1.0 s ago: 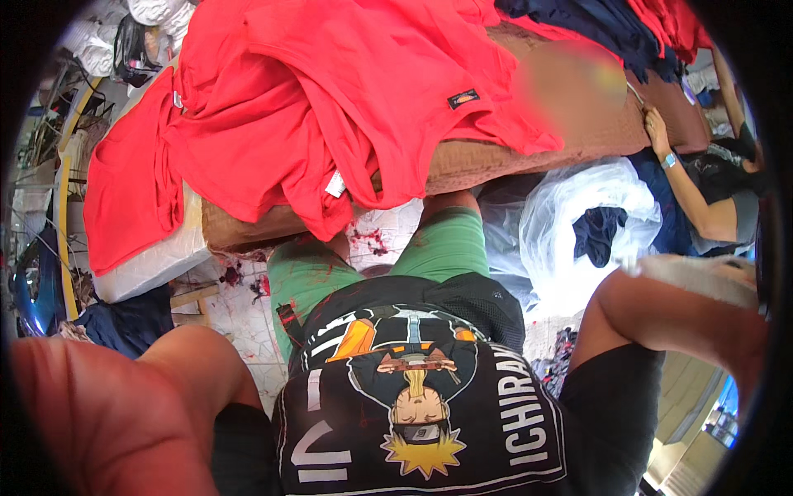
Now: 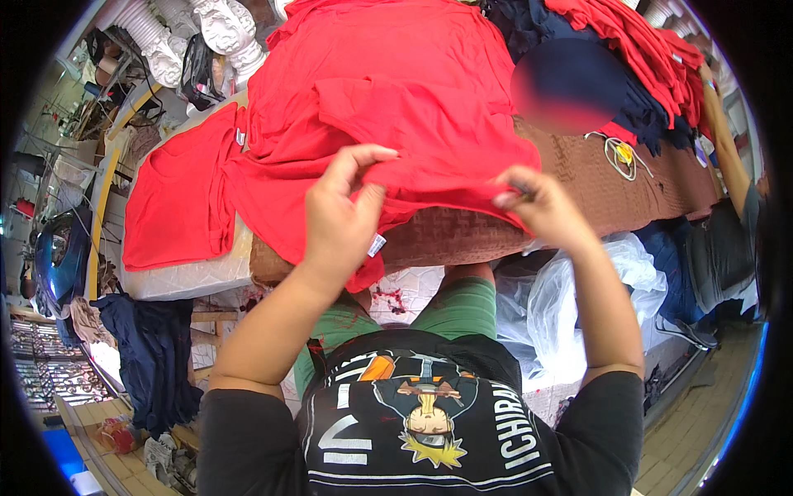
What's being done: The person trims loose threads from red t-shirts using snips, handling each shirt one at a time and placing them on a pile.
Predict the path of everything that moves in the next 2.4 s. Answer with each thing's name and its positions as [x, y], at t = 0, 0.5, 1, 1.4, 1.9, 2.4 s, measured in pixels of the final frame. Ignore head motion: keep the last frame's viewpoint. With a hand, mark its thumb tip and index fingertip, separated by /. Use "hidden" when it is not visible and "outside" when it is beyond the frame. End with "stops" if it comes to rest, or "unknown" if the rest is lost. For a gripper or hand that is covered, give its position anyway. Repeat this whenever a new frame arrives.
red t-shirt: [384, 161] [413, 170] [401, 181] [428, 184] [400, 175] [392, 176]
black thread snips: [522, 195] [568, 139] [624, 189] [579, 193] [542, 185] [549, 176]
left hand: [386, 178]/[394, 161] [425, 177]/[434, 182] [473, 282]/[484, 271] [531, 231]/[543, 208] [489, 203]/[496, 155] [482, 200]/[486, 156]
right hand: [497, 199]/[495, 194] [545, 140]/[558, 147] [607, 185]/[605, 173] [575, 197]/[561, 173] [515, 184]/[522, 171] [516, 168]/[517, 167]

